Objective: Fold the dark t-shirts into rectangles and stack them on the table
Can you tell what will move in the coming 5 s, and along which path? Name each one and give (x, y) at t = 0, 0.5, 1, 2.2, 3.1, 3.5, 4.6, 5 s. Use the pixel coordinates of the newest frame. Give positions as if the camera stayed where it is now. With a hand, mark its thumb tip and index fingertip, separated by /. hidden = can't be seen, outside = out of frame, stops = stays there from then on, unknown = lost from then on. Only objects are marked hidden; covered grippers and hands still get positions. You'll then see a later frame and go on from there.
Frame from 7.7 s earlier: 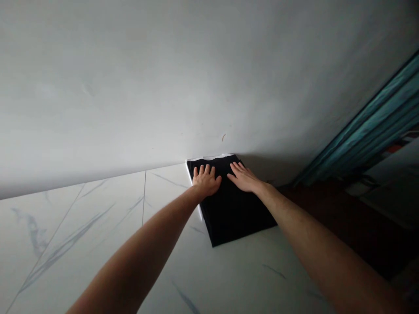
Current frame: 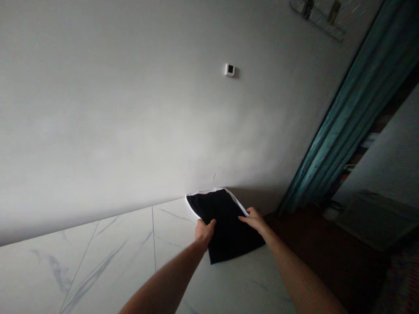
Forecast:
stack of folded t-shirts: (227, 226) (222, 229) (163, 285) outside outside stops
left hand: (214, 220)/(207, 221) (209, 221)/(205, 215) (133, 261)/(146, 233) outside/(8, 301) outside outside outside outside
right hand: (239, 218)/(243, 215) (235, 219)/(232, 215) (187, 237)/(188, 231) (99, 273)/(113, 257) outside outside (100, 291)/(107, 278) (99, 289)/(99, 282)

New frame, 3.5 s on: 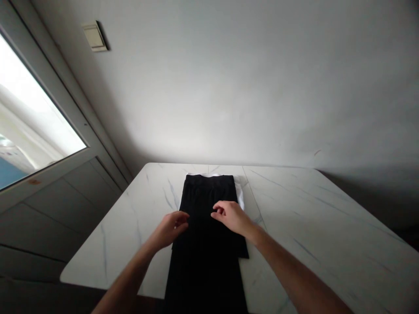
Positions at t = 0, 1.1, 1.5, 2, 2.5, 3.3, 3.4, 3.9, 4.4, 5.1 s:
plain black t-shirt: (206, 249) (206, 240) (206, 243) (189, 251) (104, 221) (148, 192) (138, 210) stops
navy t-shirt: hidden hidden hidden (189, 199) (189, 199) (189, 199) (189, 199) (189, 199) (208, 223) (209, 262)
left hand: (186, 229)/(190, 223) (152, 210)/(145, 203) (181, 201)/(183, 201) (111, 232)/(121, 226) unknown
right hand: (212, 217)/(211, 215) (236, 194)/(234, 191) (229, 194)/(228, 191) (228, 204)/(219, 199) (154, 172)/(158, 179) (175, 162)/(176, 156) (177, 164)/(177, 158) (225, 200)/(225, 196) (237, 223)/(225, 217) (210, 213)/(208, 215)

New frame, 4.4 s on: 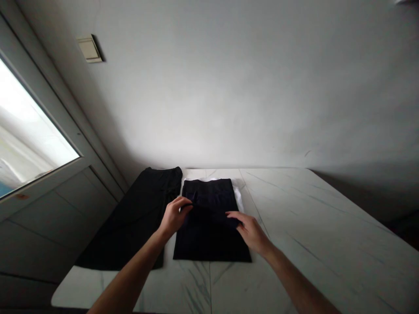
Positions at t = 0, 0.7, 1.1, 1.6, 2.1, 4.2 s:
navy t-shirt: (211, 229) (213, 268) (213, 255) (220, 253) (219, 251) (121, 201)
left hand: (191, 210)/(192, 211) (204, 237)/(204, 230) (153, 226)/(149, 225) (182, 224)/(175, 211) (188, 284)/(183, 298) (55, 144)/(58, 146)
right hand: (238, 227)/(225, 222) (211, 219)/(209, 221) (275, 225)/(274, 225) (249, 218)/(246, 213) (234, 302)/(235, 302) (153, 149)/(159, 160)

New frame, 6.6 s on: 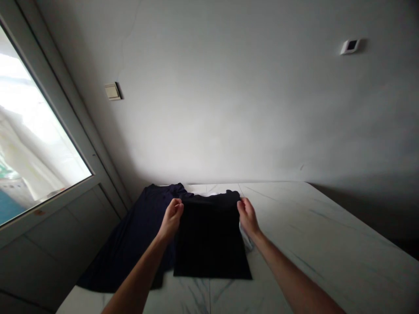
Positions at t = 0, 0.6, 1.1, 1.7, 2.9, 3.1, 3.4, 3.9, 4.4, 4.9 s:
black t-shirt with white neck label: (211, 235) (212, 278) (216, 273) (219, 269) (214, 271) (215, 291) outside (79, 259) (143, 231) (135, 238)
left hand: (183, 204)/(182, 207) (197, 266)/(194, 259) (198, 256)/(198, 254) (195, 222)/(196, 224) (176, 207)/(176, 208) (163, 216)/(161, 220) (141, 238)/(144, 243) (33, 183)/outside (138, 213)/(136, 204) (147, 229)/(147, 219)
right hand: (238, 201)/(235, 201) (223, 265)/(220, 258) (236, 229)/(233, 232) (230, 251)/(229, 234) (234, 203)/(233, 202) (245, 205)/(242, 203) (258, 213)/(255, 213) (195, 191)/(200, 170) (167, 196)/(165, 187) (167, 205)/(167, 197)

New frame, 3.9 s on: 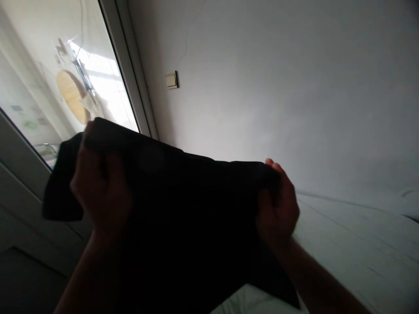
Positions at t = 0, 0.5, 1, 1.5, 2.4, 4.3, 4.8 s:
black t-shirt with white neck label: (190, 227) (182, 205) (176, 210) (185, 208) stops
black t-shirt with white collar trim: (243, 213) (243, 213) (243, 213) (243, 213) (254, 238) (254, 223) (253, 233)
left hand: (132, 149)/(109, 121) (177, 192)/(176, 184) (184, 208)/(184, 199) (216, 281)/(223, 261) (229, 205)/(228, 207) (234, 170)/(234, 168) (255, 224)/(257, 214)
right hand: (260, 188)/(273, 165) (204, 184)/(202, 175) (203, 192)/(203, 185) (274, 217)/(276, 212) (279, 209)/(277, 210) (274, 175)/(274, 174) (270, 212)/(273, 207)

